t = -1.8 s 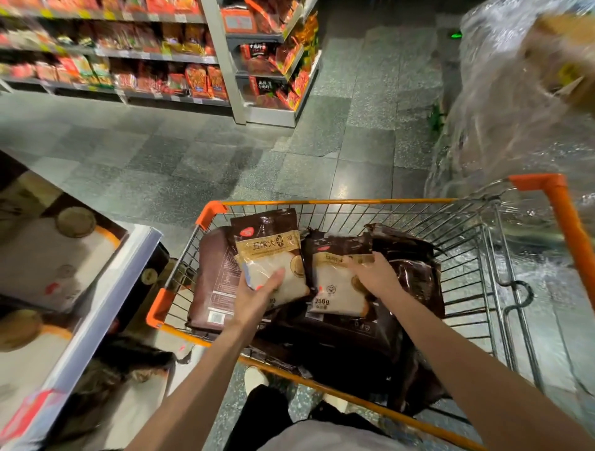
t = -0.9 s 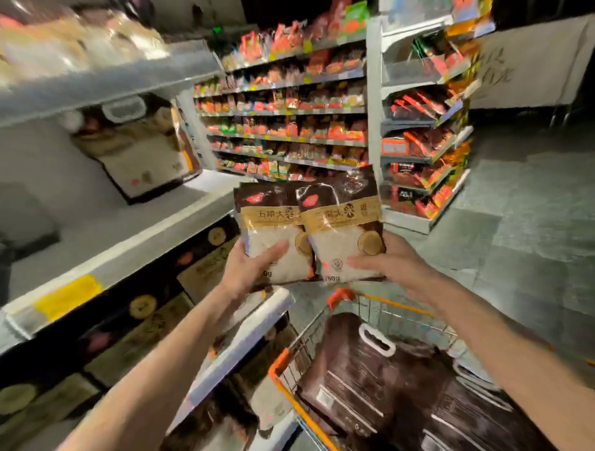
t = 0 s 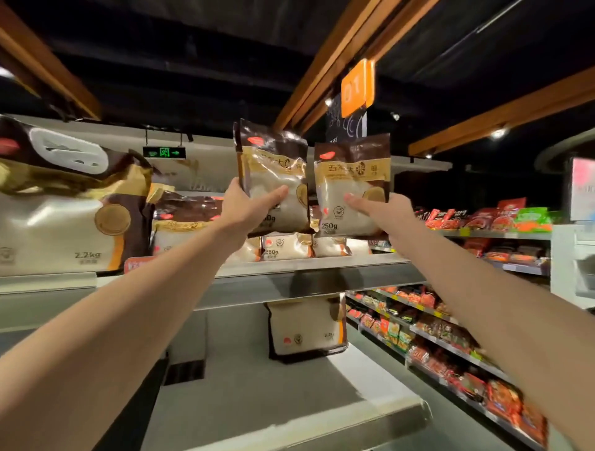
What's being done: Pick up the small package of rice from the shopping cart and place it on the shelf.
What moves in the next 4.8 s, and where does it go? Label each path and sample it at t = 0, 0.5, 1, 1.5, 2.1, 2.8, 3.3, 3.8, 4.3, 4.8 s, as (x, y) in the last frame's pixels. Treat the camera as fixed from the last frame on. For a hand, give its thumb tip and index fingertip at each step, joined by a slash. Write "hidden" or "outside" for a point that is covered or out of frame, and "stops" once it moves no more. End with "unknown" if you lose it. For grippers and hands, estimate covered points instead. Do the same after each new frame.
small brown and gold rice packet: (272, 179) (289, 195) (295, 205) (296, 206) (303, 211) (297, 213) (314, 207) (329, 228) stops
small brown and gold rice packet: (352, 186) (339, 224) (341, 226) (348, 226) (346, 229) (347, 228) (359, 231) stops
small brown and gold rice packet: hidden hidden hidden hidden hidden hidden (276, 211) (279, 228) (278, 229) (274, 227)
left hand: (288, 188)/(259, 179) (299, 197)/(260, 197) (303, 204)/(279, 204) (306, 205)/(275, 206) (309, 210)/(294, 210) (306, 213)/(293, 218) (295, 212)/(283, 230) (290, 231)/(256, 230) (279, 246)/(242, 206) (314, 240)/(310, 232)
right hand: (342, 195)/(359, 199) (335, 229)/(348, 229) (342, 252)/(354, 252) (352, 245)/(364, 249) (349, 248)/(357, 251) (344, 228)/(354, 244) (323, 218)/(324, 224) (322, 244)/(341, 238) (331, 251)/(345, 242) (353, 210)/(358, 209)

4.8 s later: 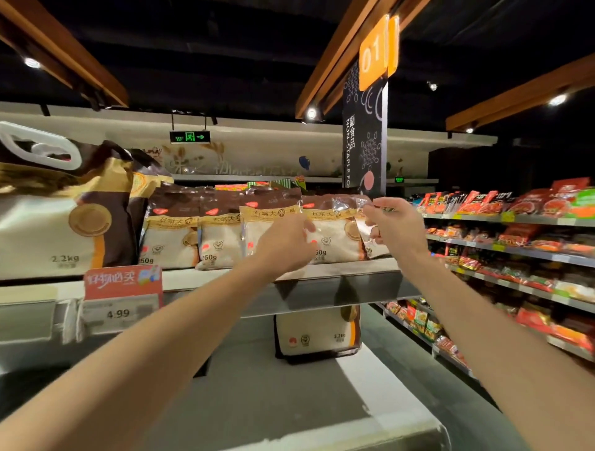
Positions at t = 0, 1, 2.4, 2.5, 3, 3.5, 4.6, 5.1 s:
left hand: (316, 241)/(312, 231) outside unknown

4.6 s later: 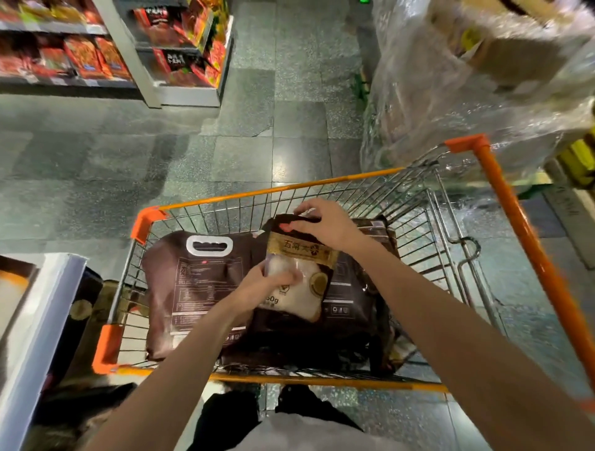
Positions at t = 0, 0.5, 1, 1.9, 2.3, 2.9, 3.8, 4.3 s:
small brown and gold rice packet: (299, 268) (318, 244) (313, 245) (220, 266) (210, 283) (179, 290) hidden hidden
small brown and gold rice packet: (374, 237) (378, 249) (371, 253) (272, 236) (267, 263) (227, 253) hidden hidden
left hand: (297, 278)/(294, 271) (322, 249)/(314, 243) (319, 251)/(307, 245) (240, 274)/(223, 264) (224, 292)/(208, 279) (197, 292)/(181, 288) unknown
right hand: (289, 224)/(294, 214) (373, 276)/(391, 263) (370, 259)/(385, 255) (278, 208)/(285, 228) (282, 253)/(298, 264) (237, 267)/(234, 252) unknown

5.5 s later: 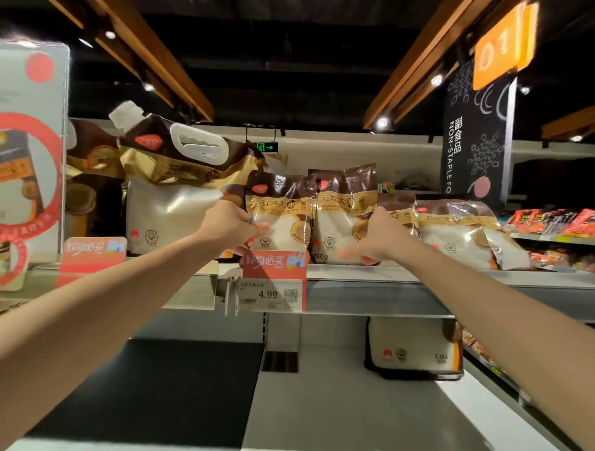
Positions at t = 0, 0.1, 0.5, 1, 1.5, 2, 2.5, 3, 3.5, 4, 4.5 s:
small brown and gold rice packet: (279, 216) (278, 215) (273, 171) (405, 194) (411, 220) (407, 224) (417, 225) hidden hidden hidden hidden
small brown and gold rice packet: (345, 214) (346, 214) (339, 221) (337, 224) (337, 224) (337, 224) (337, 224) hidden hidden hidden hidden
left hand: (269, 226)/(258, 237) (264, 223)/(256, 229) (263, 179)/(257, 185) (376, 211)/(372, 205) (380, 244)/(359, 249) (390, 237)/(386, 219) (453, 289)/(455, 267) outside unknown
right hand: (334, 255)/(371, 219) (341, 254)/(373, 225) (356, 252)/(364, 240) (402, 217)/(414, 222) (404, 253)/(428, 247) (420, 247)/(414, 241) (532, 317)/(525, 308) outside unknown

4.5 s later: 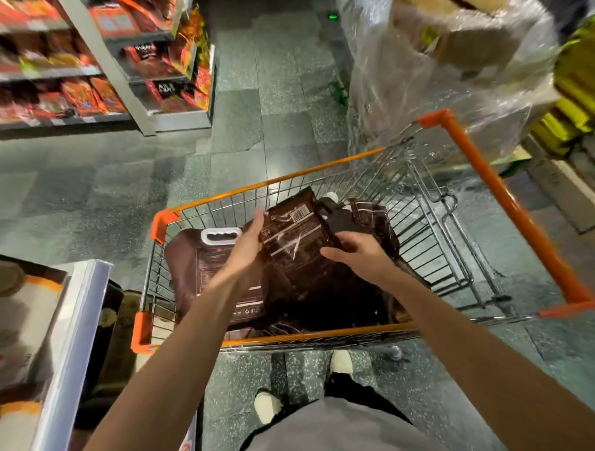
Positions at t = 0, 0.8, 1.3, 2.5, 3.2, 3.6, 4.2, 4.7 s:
small brown and gold rice packet: (299, 240) (256, 272) (234, 288) (267, 247) (294, 259) (300, 254) hidden hidden
small brown and gold rice packet: hidden hidden hidden (312, 200) (329, 252) (339, 253) (336, 242) (323, 236)
left hand: (263, 206)/(285, 222) (248, 301)/(247, 275) (219, 313)/(217, 305) (270, 259)/(270, 249) (302, 250)/(301, 251) (309, 254)/(313, 249) (322, 210)/(322, 228) (323, 225)/(317, 230)
right hand: (321, 249)/(322, 242) (311, 283)/(312, 279) (290, 318)/(296, 309) (339, 187)/(341, 196) (331, 244)/(351, 238) (337, 223)/(339, 241) (334, 220)/(340, 217) (360, 235)/(376, 227)

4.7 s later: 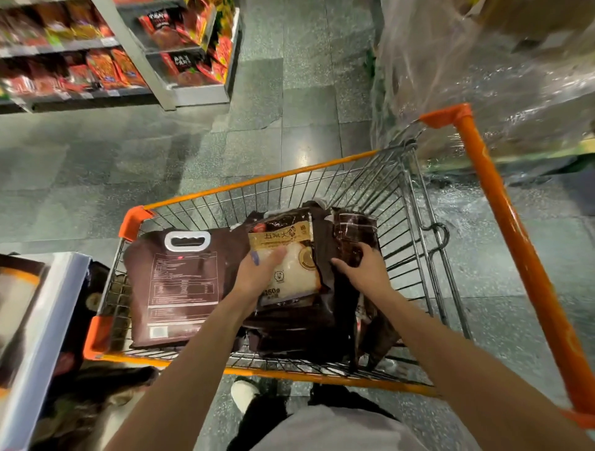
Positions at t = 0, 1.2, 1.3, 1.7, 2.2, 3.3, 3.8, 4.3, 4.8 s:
small brown and gold rice packet: (284, 259) (214, 246) (217, 254) (211, 274) (184, 285) hidden hidden hidden hidden
small brown and gold rice packet: (355, 240) (304, 272) (283, 277) (270, 275) (250, 271) hidden hidden hidden hidden
left hand: (282, 247)/(280, 249) (222, 247)/(216, 242) (220, 256)/(217, 254) (217, 267)/(216, 269) (194, 277)/(194, 276) unknown
right hand: (332, 258)/(358, 247) (285, 239)/(288, 246) (259, 247)/(269, 247) (259, 266)/(314, 237) (245, 280)/(250, 270) unknown

